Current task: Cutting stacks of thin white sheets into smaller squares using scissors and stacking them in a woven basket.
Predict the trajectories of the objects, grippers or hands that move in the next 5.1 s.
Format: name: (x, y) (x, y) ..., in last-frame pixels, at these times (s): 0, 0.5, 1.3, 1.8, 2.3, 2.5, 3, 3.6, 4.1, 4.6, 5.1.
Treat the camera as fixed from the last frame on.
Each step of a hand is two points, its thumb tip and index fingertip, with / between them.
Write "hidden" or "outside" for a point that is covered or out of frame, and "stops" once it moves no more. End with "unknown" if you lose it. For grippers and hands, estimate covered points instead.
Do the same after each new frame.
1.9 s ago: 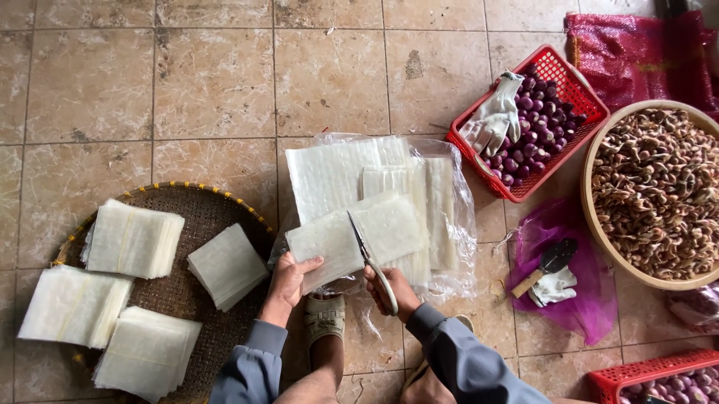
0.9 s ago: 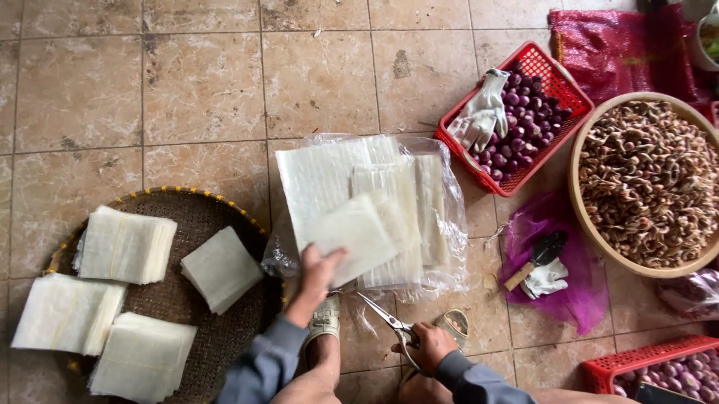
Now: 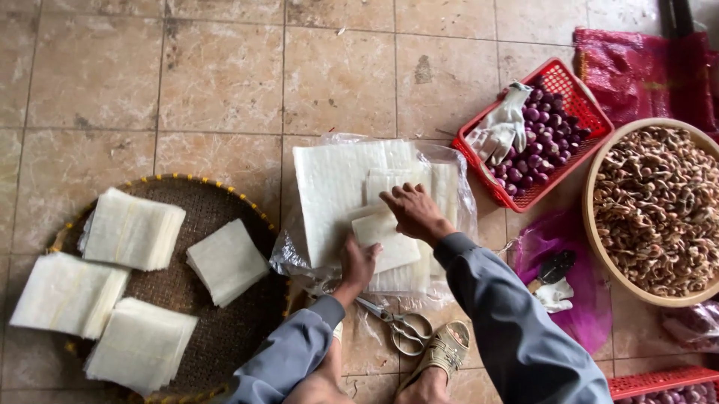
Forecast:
narrow stack of white sheets: (385, 239) (375, 244) (224, 254) (224, 254) (231, 253) stops
narrow stack of white sheets: (393, 183) (393, 183) (393, 183) (393, 183) (400, 227) (405, 228) (397, 249) (400, 265) (395, 206) (356, 239) (346, 240)
left hand: (386, 244)/(369, 239) (374, 250)/(335, 226) (221, 255)/(206, 261) (221, 261)/(196, 264) (383, 275)/(368, 244) (379, 274)/(364, 245) (376, 282)/(367, 270) (359, 241)/(359, 237) (352, 252)/(345, 244) (333, 271)/(333, 265) (317, 267)/(315, 265)
right hand: (402, 231)/(383, 196) (394, 241)/(398, 230) (324, 244)/(330, 223) (440, 247)/(448, 243) (413, 257)/(433, 241) (413, 259)/(435, 240) (405, 264)/(426, 254) (402, 247)/(400, 232) (380, 250)/(382, 257) (348, 275)/(342, 276) (394, 320)/(398, 311)

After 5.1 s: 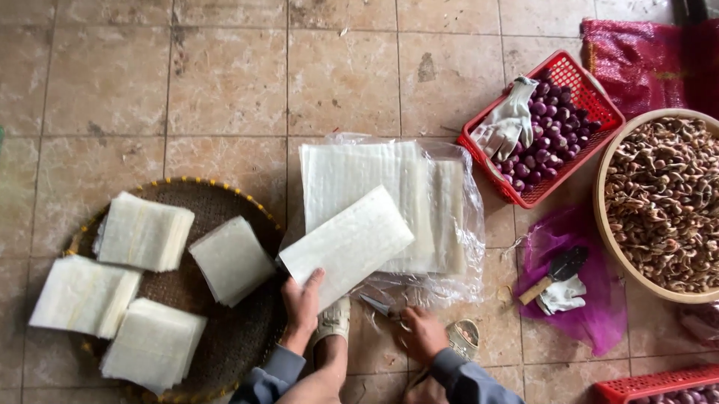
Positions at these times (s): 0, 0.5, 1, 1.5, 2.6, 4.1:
metal scissors: (393, 314) (404, 342) (384, 309) (381, 303) (374, 290) (397, 323)
narrow stack of white sheets: (346, 247) (341, 231) (343, 232) (351, 236) (350, 241) (318, 248)
left hand: (319, 274)/(317, 272) (308, 254)/(305, 259) (311, 253)/(308, 258) (320, 260)/(319, 254) (321, 262)/(318, 256) (311, 260)/(301, 250)
right hand: (397, 327)/(401, 317) (413, 360)/(413, 351) (377, 328)/(372, 320) (373, 312)/(376, 321) (368, 298)/(370, 309) (387, 341)/(405, 345)

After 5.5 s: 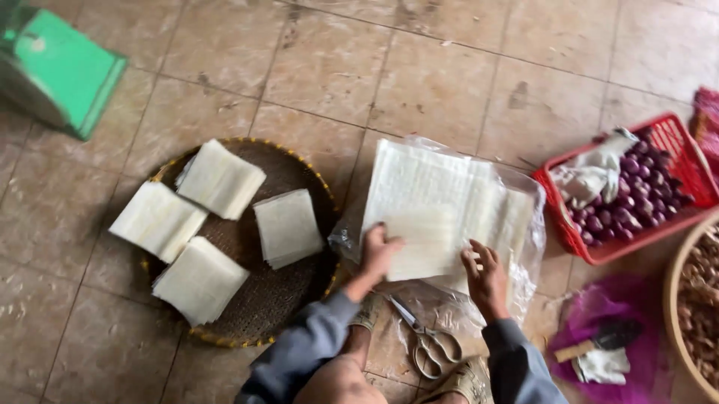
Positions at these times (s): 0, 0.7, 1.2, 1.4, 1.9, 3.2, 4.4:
metal scissors: (422, 334) (422, 334) (422, 334) (422, 334) (422, 334) (425, 362) (424, 297)
narrow stack of white sheets: (419, 241) (286, 224) stops
stack of thin white sheets: (429, 189) (429, 189) (434, 214) (428, 217) (447, 244) (398, 193) (412, 193)
left hand: (407, 240)/(396, 233) (272, 223)/(246, 210) (387, 227)/(380, 213) (390, 227)/(373, 213) (389, 236)/(386, 231) (362, 224)/(356, 223) (371, 229)/(352, 244)
right hand: (461, 251)/(470, 243) (469, 250)/(483, 244) (457, 241)/(486, 234) (457, 240)/(484, 238) (488, 244)/(483, 239) (423, 388)/(427, 382) (411, 307)/(415, 318)

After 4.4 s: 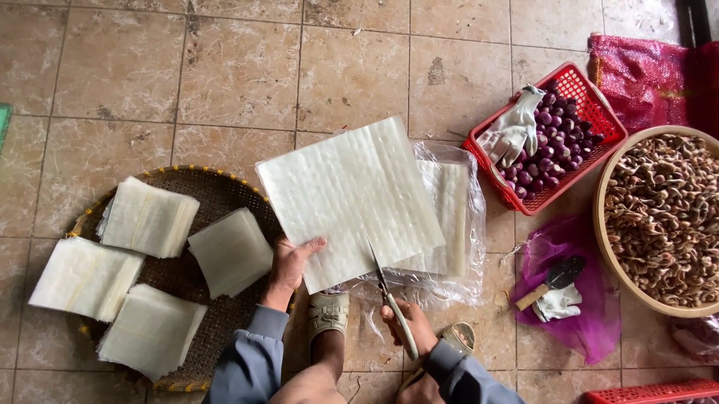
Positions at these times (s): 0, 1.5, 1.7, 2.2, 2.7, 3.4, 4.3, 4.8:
metal scissors: (389, 299) (386, 276) (386, 277) (387, 273) (387, 254) (388, 215) (411, 231) (425, 305)
stack of thin white sheets: (351, 203) (366, 235) (368, 236) (369, 239) (370, 235) (349, 234) (363, 224) (363, 217)
left hand: (321, 243)/(306, 263) (337, 262)/(337, 255) (337, 261)/(336, 254) (339, 262)/(338, 257) (344, 257)/(339, 247) (348, 257)/(342, 247) (349, 255)/(341, 250) (332, 247)/(329, 236)
right hand: (379, 309)/(386, 318) (389, 270)/(377, 301) (382, 276)/(382, 309) (393, 265)/(374, 290) (382, 249)/(377, 283) (384, 214)/(383, 241) (378, 239)/(383, 246) (424, 327)/(411, 305)

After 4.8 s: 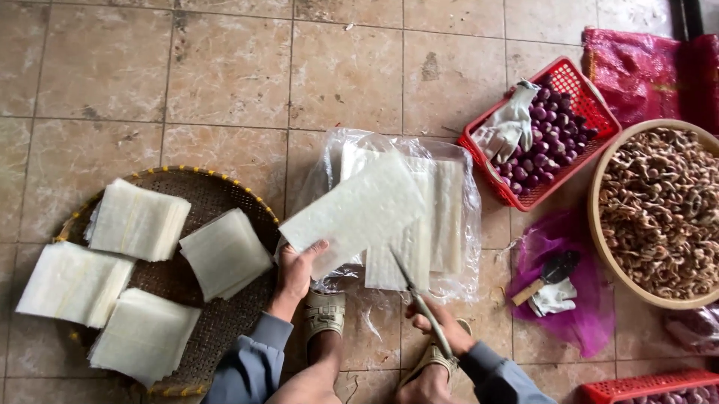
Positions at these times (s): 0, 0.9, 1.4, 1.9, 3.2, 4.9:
metal scissors: (418, 301) (390, 287) (382, 279) (373, 267) (405, 343) hidden
stack of thin white sheets: (353, 214) (367, 240) (364, 242) (355, 241) (391, 237) (221, 258)
left hand: (323, 246)/(319, 234) (334, 263)/(332, 248) (333, 263)/(331, 252) (330, 258)/(324, 249) (390, 249)/(356, 217) (384, 397)/(407, 373)
right hand: (417, 323)/(404, 300) (383, 297)/(384, 303) (381, 280)/(376, 300) (367, 268)/(370, 292) (412, 358)/(423, 349) (421, 342)/(426, 337)

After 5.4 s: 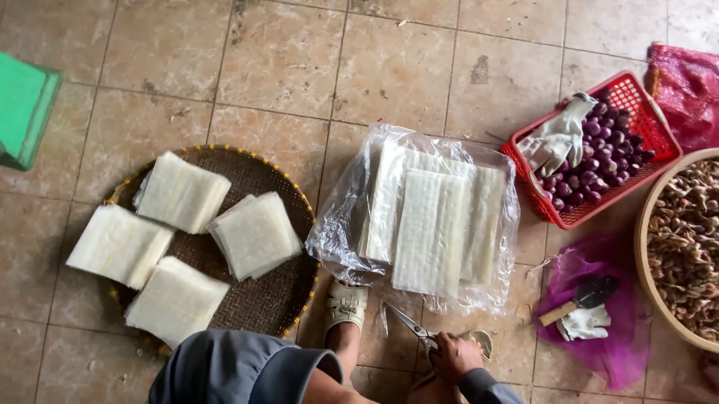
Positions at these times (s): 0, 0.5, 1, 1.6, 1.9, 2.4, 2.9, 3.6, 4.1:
metal scissors: (425, 334) (423, 333) (424, 330) (493, 394) (492, 287) (474, 257) (419, 275) (413, 306) (406, 297)
long strip of stacked white sheets: (430, 232) (430, 232) (430, 232) (423, 231) (423, 236) (424, 235) (391, 236) (386, 224) (392, 226)
right hand: (434, 353)/(441, 343) (433, 352)/(439, 342) (435, 349)/(442, 338) outside/(491, 401) (474, 298)/(472, 297) (443, 270)/(454, 273) (393, 273)/(400, 281) (406, 321)/(400, 311) (396, 304)/(398, 312)

